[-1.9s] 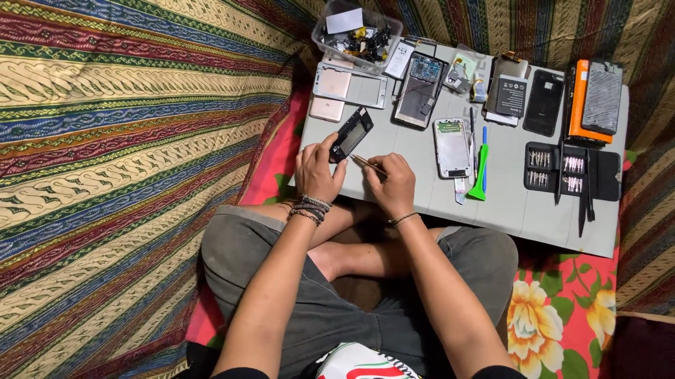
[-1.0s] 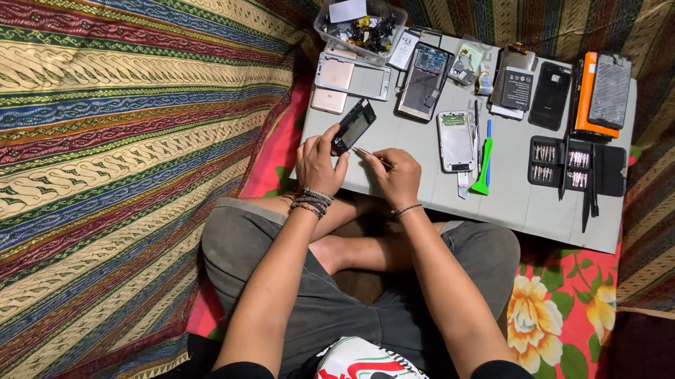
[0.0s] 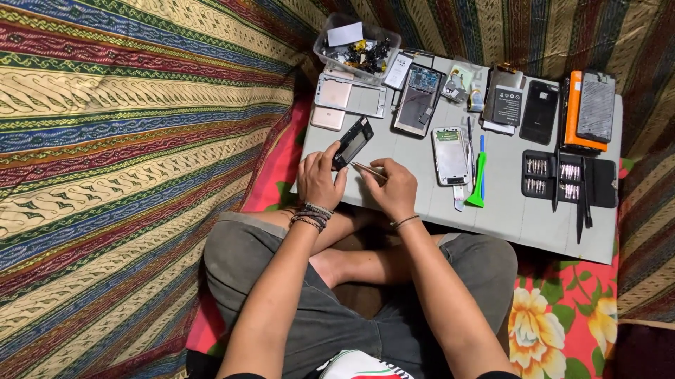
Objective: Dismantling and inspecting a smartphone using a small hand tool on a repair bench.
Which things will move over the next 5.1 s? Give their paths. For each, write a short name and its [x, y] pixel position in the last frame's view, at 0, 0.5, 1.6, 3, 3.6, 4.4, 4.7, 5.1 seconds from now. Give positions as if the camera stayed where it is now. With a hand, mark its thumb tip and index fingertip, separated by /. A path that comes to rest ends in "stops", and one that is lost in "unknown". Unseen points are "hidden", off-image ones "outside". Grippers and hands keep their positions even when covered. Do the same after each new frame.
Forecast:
small metal screwdriver: [370, 171] [371, 173] [369, 172] [363, 172] [370, 174] [422, 141] [422, 140] [417, 142]
left hand: [347, 168]/[339, 142] [347, 168]/[339, 142] [346, 168]/[338, 142] [346, 169]/[338, 142] [349, 172]/[334, 144] [358, 178]/[339, 152] stops
right hand: [363, 175]/[373, 168] [368, 177]/[375, 172] [365, 176]/[371, 170] [363, 176]/[360, 170] [367, 176]/[365, 169] [418, 148]/[420, 136] stops

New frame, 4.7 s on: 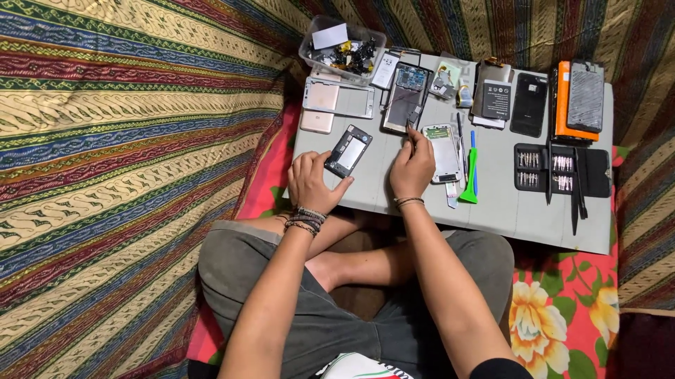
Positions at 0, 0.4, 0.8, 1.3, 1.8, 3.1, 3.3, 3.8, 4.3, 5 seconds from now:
small metal screwdriver: [411, 136] [406, 138] [368, 142] [352, 155] [353, 153] [350, 145] [351, 145] [351, 148] stops
left hand: [351, 179]/[329, 153] [352, 176]/[329, 150] [341, 143]/[335, 134] [339, 141]/[341, 138] [332, 139]/[337, 144] [328, 141]/[337, 144] [327, 142]/[337, 147] [331, 146]/[338, 152] stops
right hand: [408, 144]/[409, 132] [405, 145]/[404, 134] [373, 156]/[367, 152] [358, 166]/[353, 164] [359, 165]/[354, 161] [358, 152]/[357, 144] [361, 151]/[358, 143] [361, 151]/[357, 145] stops

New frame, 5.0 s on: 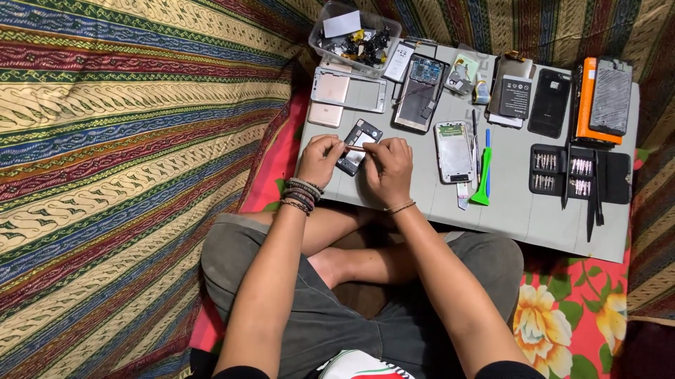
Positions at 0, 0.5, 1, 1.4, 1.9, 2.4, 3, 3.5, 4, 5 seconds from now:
black smartphone with open back: [358, 147] [358, 147] [354, 147] [347, 141] [344, 138] stops
small metal screwdriver: [359, 148] [362, 144] [372, 139] [373, 143] [355, 149] stops
left hand: [342, 144]/[344, 152] [338, 141]/[338, 129] [362, 173]/[333, 150] [348, 167]/[326, 139] [342, 160]/[326, 137] [337, 158]/[325, 136] [339, 156]/[327, 149] stops
right hand: [368, 153]/[363, 147] [372, 149]/[367, 142] [379, 144]/[377, 137] [378, 147]/[377, 142] [362, 152]/[361, 146] [363, 153]/[363, 145] [361, 155]/[362, 147] stops

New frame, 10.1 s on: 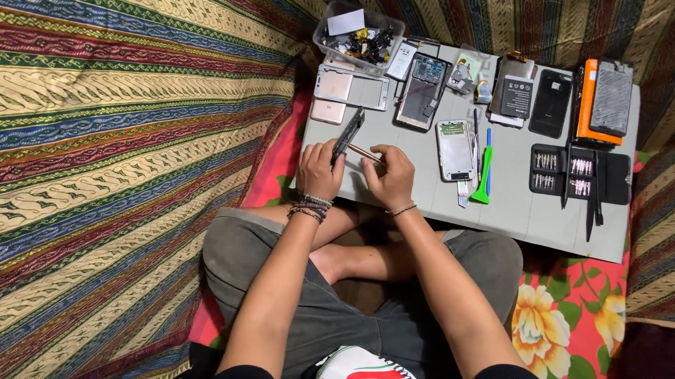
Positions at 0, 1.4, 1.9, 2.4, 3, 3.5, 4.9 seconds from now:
small metal screwdriver: [365, 154] [364, 156] [366, 156] [416, 132] [421, 128] [418, 125] [417, 122]
left hand: [346, 152]/[338, 140] [346, 152]/[339, 141] [347, 153]/[340, 142] [343, 152]/[333, 134] [347, 157]/[334, 162] [349, 155]/[330, 141] [406, 101]/[407, 111]
right hand: [365, 157]/[372, 153] [365, 157]/[368, 159] [364, 157]/[368, 157] [421, 144]/[417, 134] [419, 142]/[415, 130] [416, 143]/[411, 130] [423, 143]/[415, 133]

